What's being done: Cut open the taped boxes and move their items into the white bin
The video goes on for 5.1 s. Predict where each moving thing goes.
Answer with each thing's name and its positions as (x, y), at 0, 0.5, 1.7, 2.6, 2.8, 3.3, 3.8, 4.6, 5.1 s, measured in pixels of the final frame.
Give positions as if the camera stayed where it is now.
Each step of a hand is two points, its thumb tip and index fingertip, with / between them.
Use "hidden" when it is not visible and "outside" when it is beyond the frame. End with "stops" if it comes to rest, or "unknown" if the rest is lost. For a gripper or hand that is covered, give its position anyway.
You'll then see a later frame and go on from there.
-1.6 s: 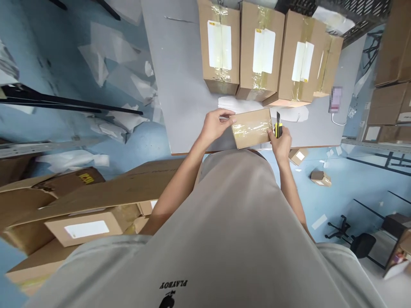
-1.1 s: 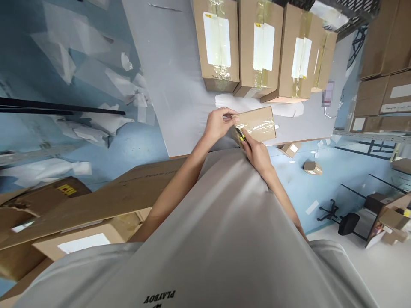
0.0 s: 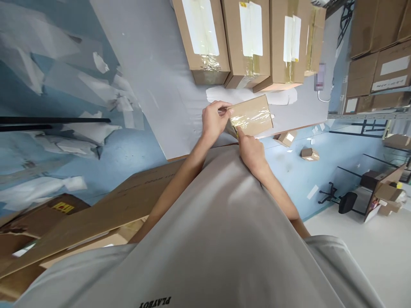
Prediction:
yellow and black utility knife: (237, 132) (275, 123) (274, 124) (273, 129) (274, 129) (276, 133) (281, 136) (283, 107) (279, 107)
left hand: (231, 113)/(232, 108) (231, 113)/(231, 108) (261, 125)/(267, 121) (261, 126)/(268, 122) (261, 127)/(267, 124) (261, 126)/(265, 122) (259, 124)/(262, 120) (268, 123)/(267, 113) (238, 118)/(215, 108)
right hand: (241, 141)/(237, 126) (267, 125)/(267, 123) (270, 128)/(270, 118) (270, 135)/(269, 129) (271, 137)/(269, 131) (272, 137)/(270, 129) (275, 140)/(273, 133) (279, 113)/(279, 110) (276, 114)/(277, 110)

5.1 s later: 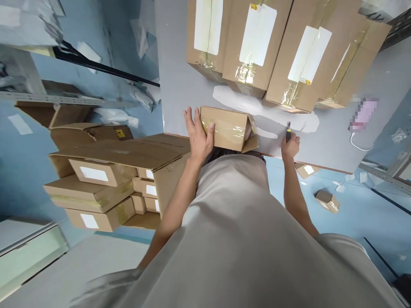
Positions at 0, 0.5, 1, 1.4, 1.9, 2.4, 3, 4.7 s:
small taped cardboard box: (227, 129) (211, 127) (225, 123) (224, 121) (226, 119) (229, 120) (226, 127) (229, 126)
yellow and black utility knife: (288, 133) (286, 142) stops
small pink book: hidden hidden hidden hidden (244, 121) (244, 121) (244, 121) (231, 119)
left hand: (212, 125)/(199, 107) (178, 118)/(175, 105) (204, 110)/(207, 110) (195, 108)/(201, 115) (205, 141)/(206, 125) (215, 146)/(216, 129) (204, 130)/(197, 119) (223, 126)/(227, 117)
right hand: (286, 139)/(290, 135) (249, 125)/(246, 130) (252, 127)/(251, 128) (256, 123)/(258, 122) (244, 111)/(261, 94) (249, 119)/(265, 100) (261, 134)/(256, 127) (242, 127)/(240, 124)

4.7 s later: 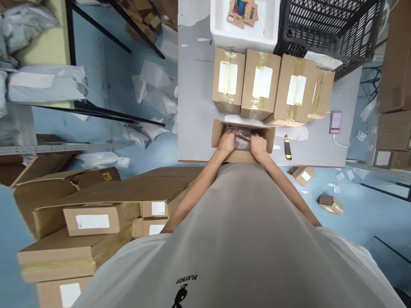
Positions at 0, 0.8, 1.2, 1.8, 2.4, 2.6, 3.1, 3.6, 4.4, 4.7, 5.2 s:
small pink book: (243, 137) (251, 127) (248, 129) (245, 138) (256, 135) (261, 136) (259, 136) (270, 132) (273, 136) (277, 137) (262, 126)
left hand: (236, 143)/(239, 135) (241, 135)/(237, 134) (240, 141)/(244, 139) (232, 139)/(235, 136) (258, 159)/(259, 150) (248, 149)/(241, 137) (251, 149)/(248, 143) (266, 151)/(261, 140) (270, 155)/(269, 150) (278, 158)/(277, 151) (256, 131)/(257, 130)
right hand: (255, 140)/(251, 139) (254, 134)/(258, 133) (238, 137)/(244, 136) (253, 146)/(249, 141) (257, 144)/(252, 138) (266, 143)/(260, 136) (270, 143)/(267, 130) (274, 140)/(267, 141) (273, 134)/(261, 132) (277, 135)/(264, 135) (263, 141)/(260, 134)

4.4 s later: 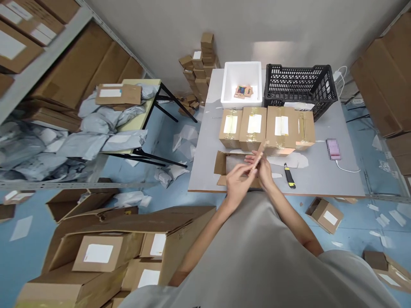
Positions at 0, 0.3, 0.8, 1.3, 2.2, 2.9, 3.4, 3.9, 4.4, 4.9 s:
small pink book: (259, 155) (262, 156) (251, 150) (251, 151) (254, 152) (248, 155) (248, 154) (262, 152) (251, 149) (257, 149)
left hand: (255, 169)/(255, 166) (261, 171)/(261, 167) (245, 153)/(249, 154) (244, 149)/(255, 152) (242, 151)/(243, 150) (243, 155)/(247, 153) (243, 151)/(247, 151) (240, 149)/(244, 154) (248, 156)/(244, 156) (247, 156)/(245, 153)
right hand: (258, 153)/(251, 154) (262, 154)/(254, 157) (249, 159)/(249, 155) (245, 164)/(242, 158) (274, 153)/(276, 151) (257, 156)/(258, 153) (257, 156)/(258, 152) (263, 152)/(261, 157) (258, 154)/(259, 147) (259, 155)/(257, 156)

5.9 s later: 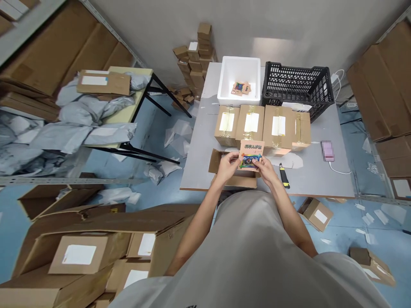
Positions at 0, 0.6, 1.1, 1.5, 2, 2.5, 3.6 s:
small taped cardboard box: (235, 170) (235, 170) (235, 170) (235, 170) (235, 170) (235, 170) (258, 177)
small pink book: (250, 156) (248, 160) (246, 149) (241, 166) (244, 163) (248, 88) (248, 88)
left hand: (245, 157)/(243, 155) (238, 160)/(234, 155) (238, 150)/(236, 155) (233, 161)/(233, 158) (235, 161)/(234, 153) (193, 130)/(191, 127) (229, 175)/(239, 177)
right hand: (253, 158)/(252, 159) (258, 160)/(255, 151) (260, 151)/(254, 162) (254, 163)/(249, 161) (248, 160)/(249, 149) (269, 132)/(268, 130) (287, 185)/(281, 187)

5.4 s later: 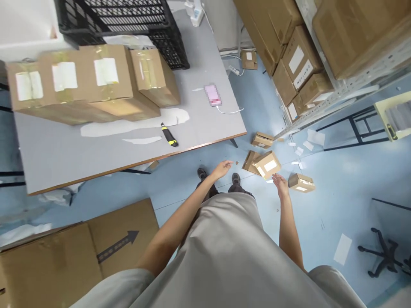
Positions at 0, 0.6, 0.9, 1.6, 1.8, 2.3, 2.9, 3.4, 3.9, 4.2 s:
taped cardboard box with white label: (31, 89) (31, 89) (31, 89) (22, 92) (28, 93) (9, 120) (88, 157) (79, 161) (64, 158) (70, 159)
left hand: (233, 164)/(234, 164) (120, 146)/(125, 148) (54, 137)/(66, 139) (23, 92)/(14, 92) (39, 94)/(2, 96) (22, 125)/outside (80, 180)/(55, 157) (60, 179)/(60, 173) outside/(37, 164) (4, 160)/(50, 161)
right hand: (275, 174)/(275, 175) (157, 126)/(166, 127) (105, 110)/(133, 107) (96, 108)/(123, 107) (97, 109)/(122, 108) (108, 119)/(121, 119) (120, 139)/(126, 139) (97, 147)/(110, 149) (79, 151)/(99, 152) (88, 149)/(101, 151)

